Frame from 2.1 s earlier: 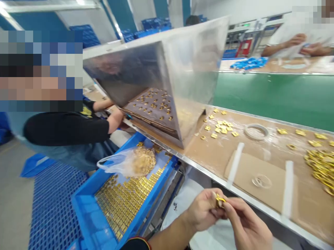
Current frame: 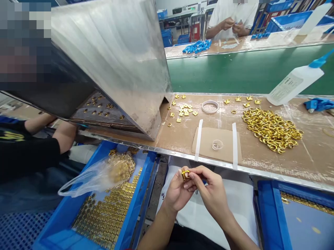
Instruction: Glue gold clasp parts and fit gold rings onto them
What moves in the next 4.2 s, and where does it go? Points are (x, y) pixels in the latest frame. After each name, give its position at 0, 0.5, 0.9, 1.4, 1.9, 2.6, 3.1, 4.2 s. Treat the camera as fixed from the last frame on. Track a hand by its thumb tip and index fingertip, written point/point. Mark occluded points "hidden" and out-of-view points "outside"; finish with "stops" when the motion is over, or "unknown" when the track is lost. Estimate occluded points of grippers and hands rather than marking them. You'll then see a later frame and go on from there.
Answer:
gold clasp with ring: (185, 174) (184, 174) (183, 177) (188, 180) (188, 195) (196, 211) (206, 194) (305, 210)
left hand: (183, 168)/(185, 177) (181, 168)/(183, 180) (181, 173)/(182, 184) (186, 175)/(187, 186) (185, 197)/(187, 199) (197, 224)/(199, 210) (198, 205)/(198, 184) (246, 203)/(236, 203)
right hand: (189, 171)/(186, 175) (189, 173)/(185, 178) (189, 176)/(185, 182) (192, 180)/(190, 187) (190, 198)/(191, 198) (198, 221)/(197, 191) (210, 204)/(211, 179) (304, 208)/(303, 209)

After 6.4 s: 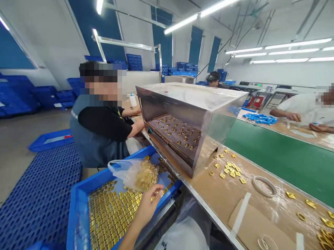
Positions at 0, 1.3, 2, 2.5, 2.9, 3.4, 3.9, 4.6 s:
square gold clasp part: hidden hidden (189, 237) outside outside outside (253, 245) (255, 247)
left hand: (164, 190)/(166, 189) (163, 193)/(162, 189) (189, 239)/(188, 243) outside outside outside (254, 249)/(259, 247) outside/(259, 249)

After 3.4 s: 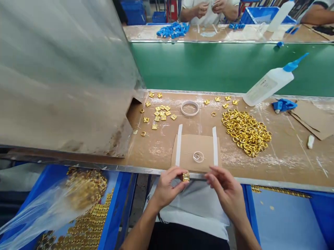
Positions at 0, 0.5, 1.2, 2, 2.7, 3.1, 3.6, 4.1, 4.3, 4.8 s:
square gold clasp part: (186, 178) (189, 168) (190, 168) (192, 166) stops
thin glue applicator stick: (200, 158) (201, 157) (202, 156) (204, 164) (202, 165) stops
left hand: (188, 181)/(189, 174) (190, 171)/(192, 167) (192, 171)/(193, 166) (194, 169)/(195, 165) stops
right hand: (208, 175)/(207, 168) (204, 157)/(200, 158) (206, 154)/(202, 156) (213, 163)/(209, 163) (205, 166)/(201, 165) (204, 166)/(201, 165) (205, 167)/(203, 166) (205, 167)/(202, 166) stops

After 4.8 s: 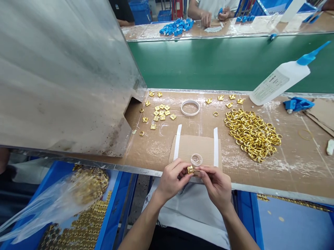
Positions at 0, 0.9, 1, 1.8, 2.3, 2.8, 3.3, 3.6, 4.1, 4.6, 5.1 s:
thin glue applicator stick: (197, 169) (201, 161) (201, 160) (203, 158) (200, 168) (197, 169) stops
right hand: (201, 171)/(198, 171) (204, 161)/(201, 164) (204, 161)/(202, 164) (209, 158)/(206, 160) (206, 168)/(204, 170) (202, 170)/(199, 171) (200, 171)/(198, 173) (199, 171)/(197, 173) (201, 172)/(198, 173) stops

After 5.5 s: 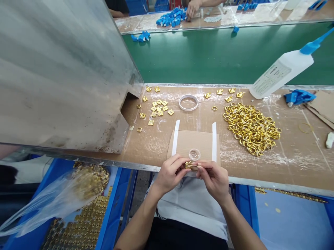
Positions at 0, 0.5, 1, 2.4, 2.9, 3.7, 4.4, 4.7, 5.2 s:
thin glue applicator stick: (196, 165) (203, 154) (199, 153) (201, 154) (198, 163) (195, 165) stops
right hand: (199, 168)/(196, 169) (210, 156)/(207, 156) (203, 153)/(198, 156) (208, 153)/(204, 154) (206, 164)/(203, 165) (200, 167)/(196, 167) stops

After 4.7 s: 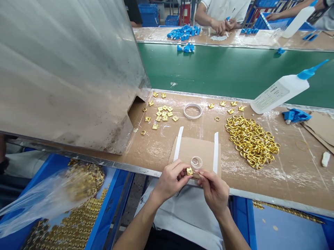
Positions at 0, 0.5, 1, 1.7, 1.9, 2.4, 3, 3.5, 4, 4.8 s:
thin glue applicator stick: (197, 173) (197, 173) (197, 173) (198, 173) (204, 166) (200, 163) (201, 163) (203, 165) (198, 170) (196, 172)
right hand: (202, 176)/(198, 175) (202, 176)/(198, 175) (202, 175)/(198, 175) (204, 175)/(200, 175) (210, 168)/(206, 170) (204, 163)/(199, 165) (206, 163)/(202, 165) (211, 166)/(206, 167) (205, 171)/(201, 171) (201, 175)/(198, 174)

